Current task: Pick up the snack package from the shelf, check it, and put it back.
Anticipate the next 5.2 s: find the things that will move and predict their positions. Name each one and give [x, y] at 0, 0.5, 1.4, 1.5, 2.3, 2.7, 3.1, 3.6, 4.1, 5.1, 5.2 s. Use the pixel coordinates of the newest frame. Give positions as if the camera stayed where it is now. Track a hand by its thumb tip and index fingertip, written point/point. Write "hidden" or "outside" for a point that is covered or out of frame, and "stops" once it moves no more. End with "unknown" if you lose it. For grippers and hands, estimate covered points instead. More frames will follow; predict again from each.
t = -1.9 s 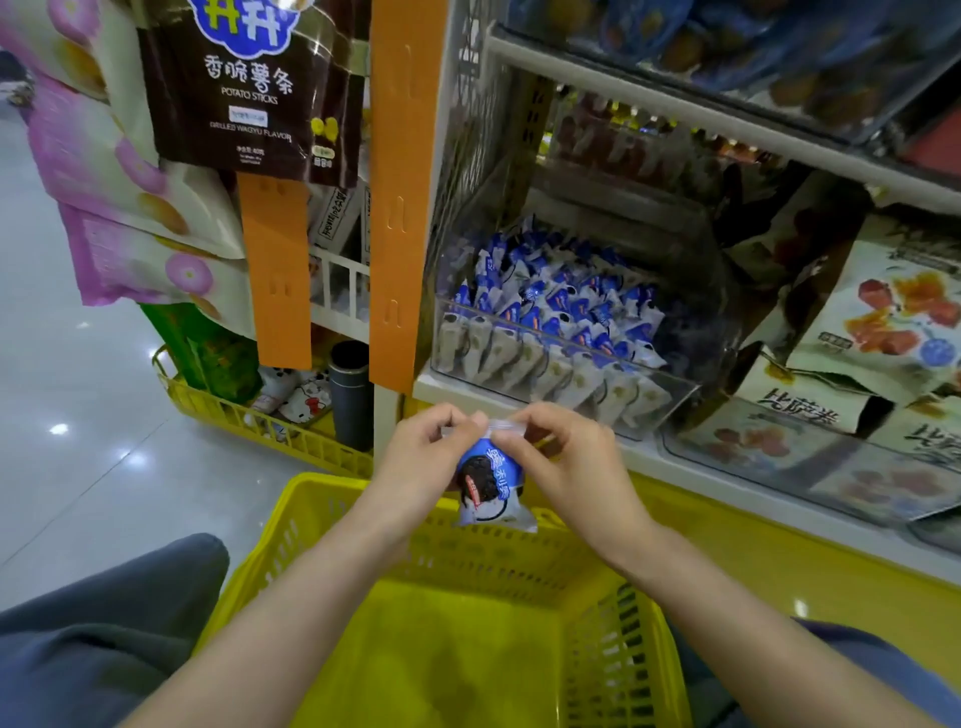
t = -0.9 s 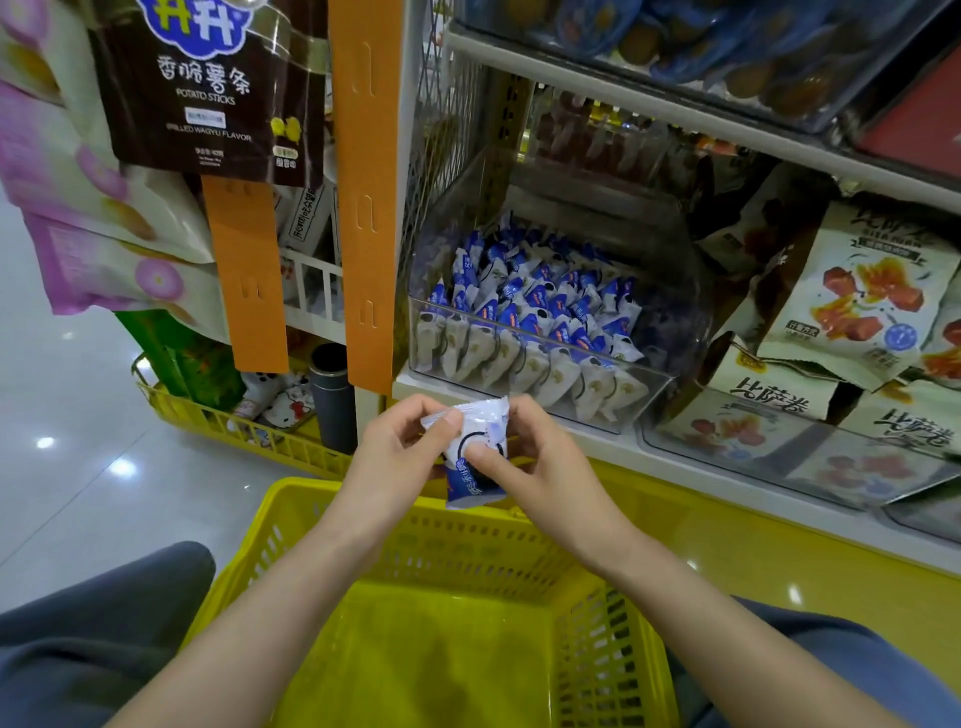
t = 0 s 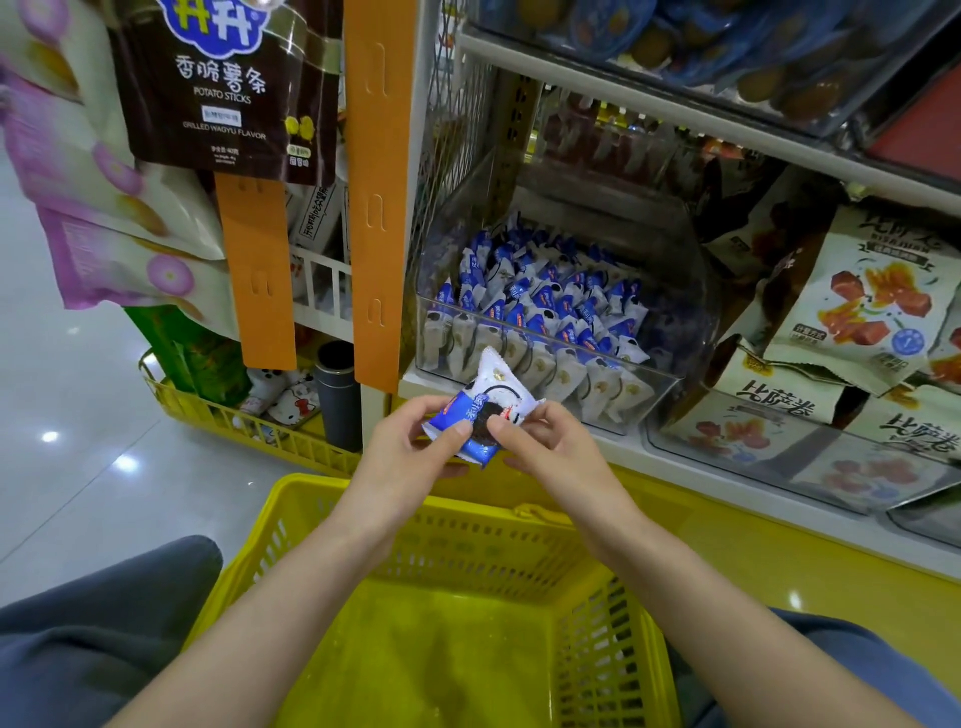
blue and white cookie packet: [483, 411] [476, 424] [478, 383] [479, 374] [408, 300] [410, 302] [409, 345] [463, 318] [520, 252] [505, 275] [502, 271]
blue and white cookie packet: hidden hidden hidden hidden hidden [543, 249] [459, 352] [428, 395] [386, 361] [413, 354] [415, 353]
left hand: [467, 420]/[476, 404] [446, 389]/[473, 400] [466, 378]/[450, 357] [481, 369]/[463, 339] [423, 293]/[397, 277] [415, 291]/[401, 280] [419, 283]/[459, 311] [468, 398]/[469, 344] [405, 334]/[409, 317] [425, 324]/[426, 307] [428, 324]/[428, 307]
right hand: [488, 417]/[495, 414] [487, 451]/[489, 423] [494, 387]/[488, 374] [491, 366]/[487, 365] [505, 290]/[524, 287] [552, 218]/[562, 219] [475, 329]/[477, 304] [462, 328]/[451, 349] [518, 246]/[526, 246] [502, 288]/[522, 292] [496, 281]/[522, 285]

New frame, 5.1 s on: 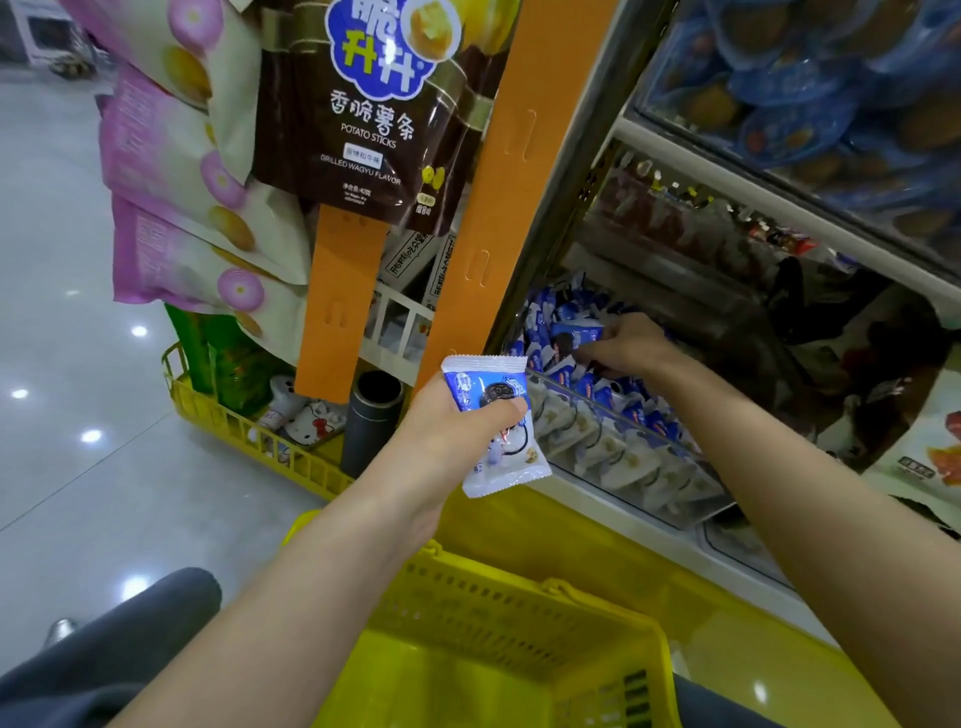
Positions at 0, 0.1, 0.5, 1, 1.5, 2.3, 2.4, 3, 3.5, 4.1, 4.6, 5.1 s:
blue and white cookie packet: [497, 422] [499, 421] [504, 423] [520, 436] [545, 522] [536, 602] [540, 599] [541, 524] [566, 598] [543, 495] [569, 519] [568, 524]
left hand: [519, 394]/[515, 373] [521, 395]/[517, 373] [526, 396]/[517, 374] [545, 409]/[527, 377] [576, 524]/[559, 479] [539, 512]/[534, 554] [547, 513]/[547, 549] [519, 481]/[528, 505] [553, 521]/[550, 548] [525, 482]/[549, 489] [583, 554]/[565, 495] [568, 537]/[570, 503]
right hand: [569, 352]/[590, 360] [565, 344]/[593, 354] [559, 339]/[584, 350] [552, 308]/[564, 337] [566, 482]/[554, 469] [550, 541]/[552, 547] [557, 538]/[559, 544] [551, 558]/[571, 493] [560, 539]/[563, 541] [559, 548]/[554, 538] [583, 507]/[573, 520] [567, 514]/[552, 485]

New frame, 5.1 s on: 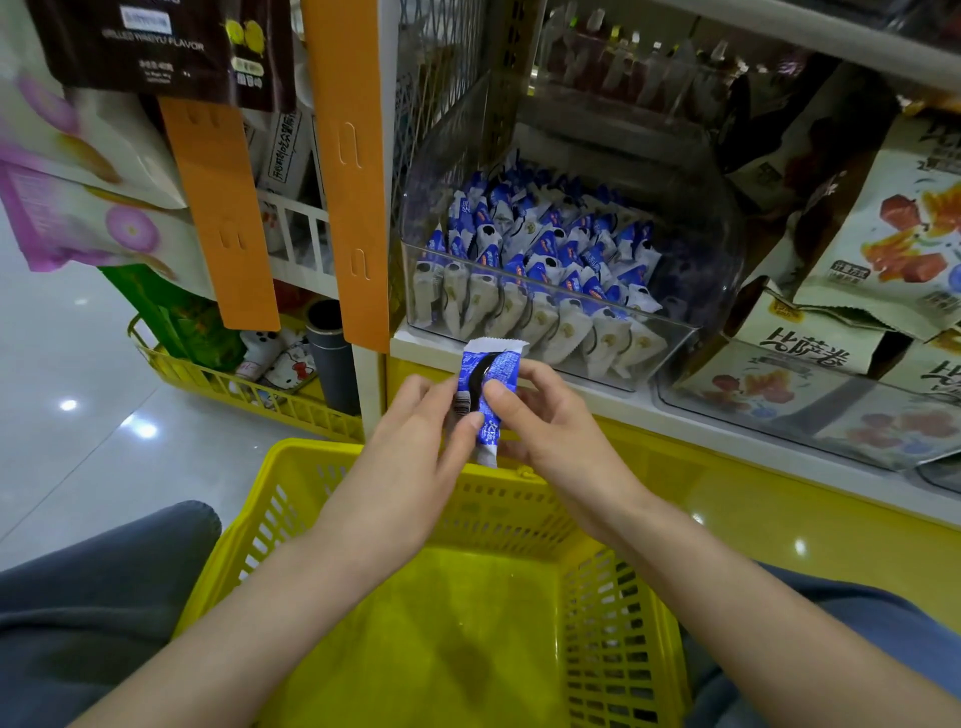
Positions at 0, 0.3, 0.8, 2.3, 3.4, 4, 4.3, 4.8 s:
blue and white cookie packet: [488, 396] [487, 399] [478, 412] [454, 416] [375, 259] [379, 246] [429, 256] [466, 227]
blue and white cookie packet: hidden hidden hidden hidden hidden [419, 314] [408, 332] [428, 292]
left hand: [482, 405]/[489, 376] [484, 408]/[487, 355] [462, 404]/[476, 364] [420, 360]/[448, 378] [368, 258]/[357, 238] [371, 270]/[409, 285] [448, 313]/[442, 283] [463, 276]/[470, 257]
right hand: [482, 386]/[474, 364] [483, 387]/[477, 370] [466, 404]/[471, 380] [454, 408]/[457, 382] [529, 238]/[562, 241] [438, 270]/[445, 293] [457, 264]/[466, 267] [475, 238]/[456, 241]

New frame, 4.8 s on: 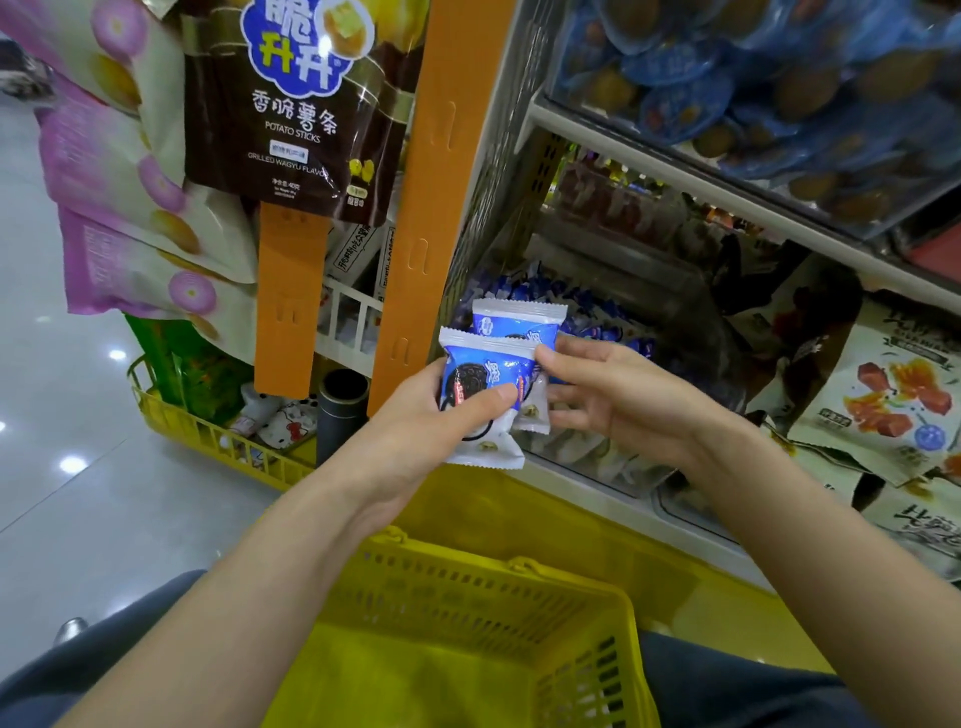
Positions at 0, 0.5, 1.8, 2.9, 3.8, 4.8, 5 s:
blue and white cookie packet: [520, 342] [563, 321] hidden hidden hidden hidden hidden
blue and white cookie packet: [483, 396] [448, 369] [482, 403] [551, 467] [534, 524] [534, 459] [546, 473]
left hand: [523, 390]/[520, 367] [475, 355]/[480, 348] [509, 398]/[499, 384] [551, 478]/[539, 458] [539, 474]/[549, 491] [521, 450]/[520, 426] [538, 471]/[537, 435]
right hand: [532, 356]/[504, 349] [566, 303]/[574, 324] [552, 302]/[540, 319] [592, 458]/[587, 462] [546, 484]/[545, 492] [555, 473]/[560, 458] [559, 469]/[538, 469]

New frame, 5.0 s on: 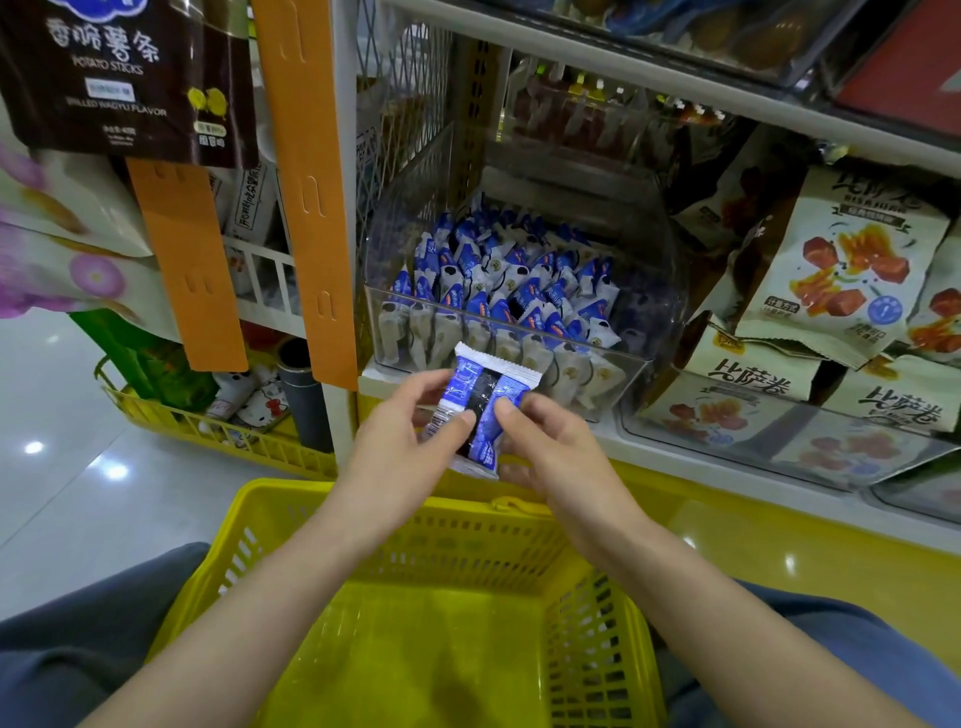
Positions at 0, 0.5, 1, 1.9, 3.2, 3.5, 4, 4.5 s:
blue and white cookie packet: [480, 408] [489, 417] [475, 431] [479, 445] [408, 336] [400, 343] [451, 288] [498, 238]
blue and white cookie packet: hidden hidden hidden hidden hidden [531, 288] [404, 334] [387, 351]
left hand: [470, 407]/[468, 371] [460, 410]/[478, 364] [449, 394]/[462, 387] [464, 397]/[492, 402] [412, 330]/[410, 316] [400, 336]/[399, 330] [422, 313]/[445, 302] [409, 327]/[417, 315]
right hand: [491, 402]/[474, 406] [480, 412]/[497, 398] [453, 437]/[473, 397] [488, 394]/[487, 402] [514, 286]/[545, 300] [529, 280]/[550, 292] [421, 304]/[420, 309] [502, 226]/[498, 233]

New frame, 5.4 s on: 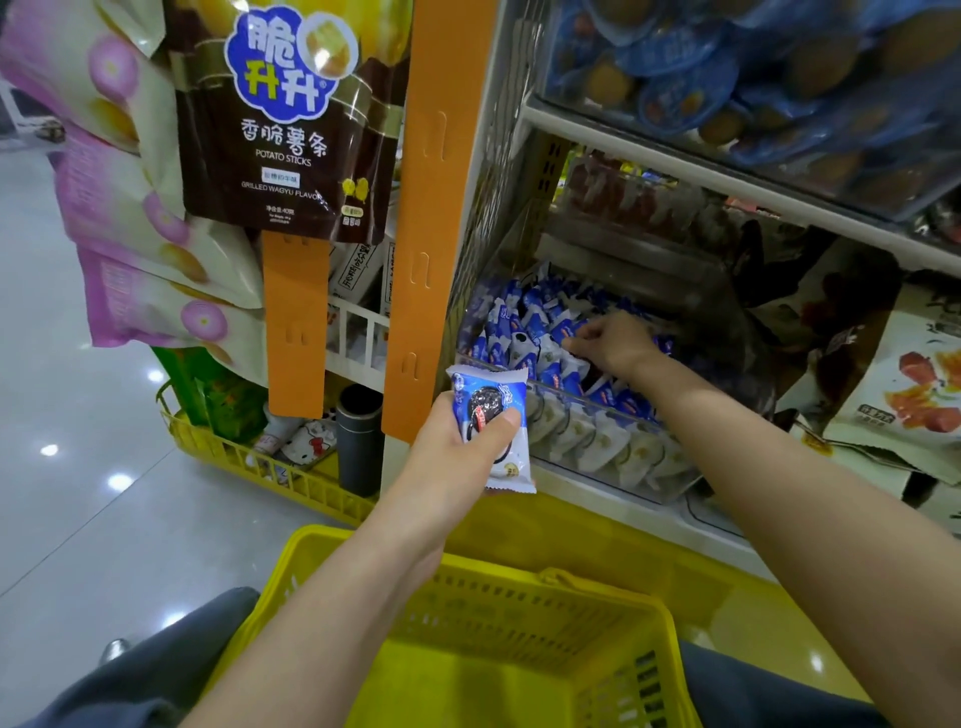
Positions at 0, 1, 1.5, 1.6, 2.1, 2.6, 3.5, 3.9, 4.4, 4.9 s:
blue and white cookie packet: [493, 426] [535, 525] [552, 444] [548, 450] [549, 511] [566, 516] [555, 464] [566, 471] [561, 493] [566, 478]
left hand: [517, 404]/[506, 388] [547, 458]/[552, 478] [546, 448]/[528, 428] [519, 427]/[526, 423] [536, 457]/[543, 478] [545, 463]/[551, 485] [543, 460]/[541, 411] [554, 479]/[559, 427] [545, 465]/[537, 441] [575, 483]/[575, 460]
right hand: [564, 338]/[576, 348] [552, 478]/[554, 488] [590, 452]/[582, 457] [565, 477]/[563, 466] [548, 483]/[539, 480] [567, 469]/[564, 471] [567, 460]/[546, 453] [560, 463]/[571, 464] [536, 495]/[551, 472] [529, 519]/[566, 448]

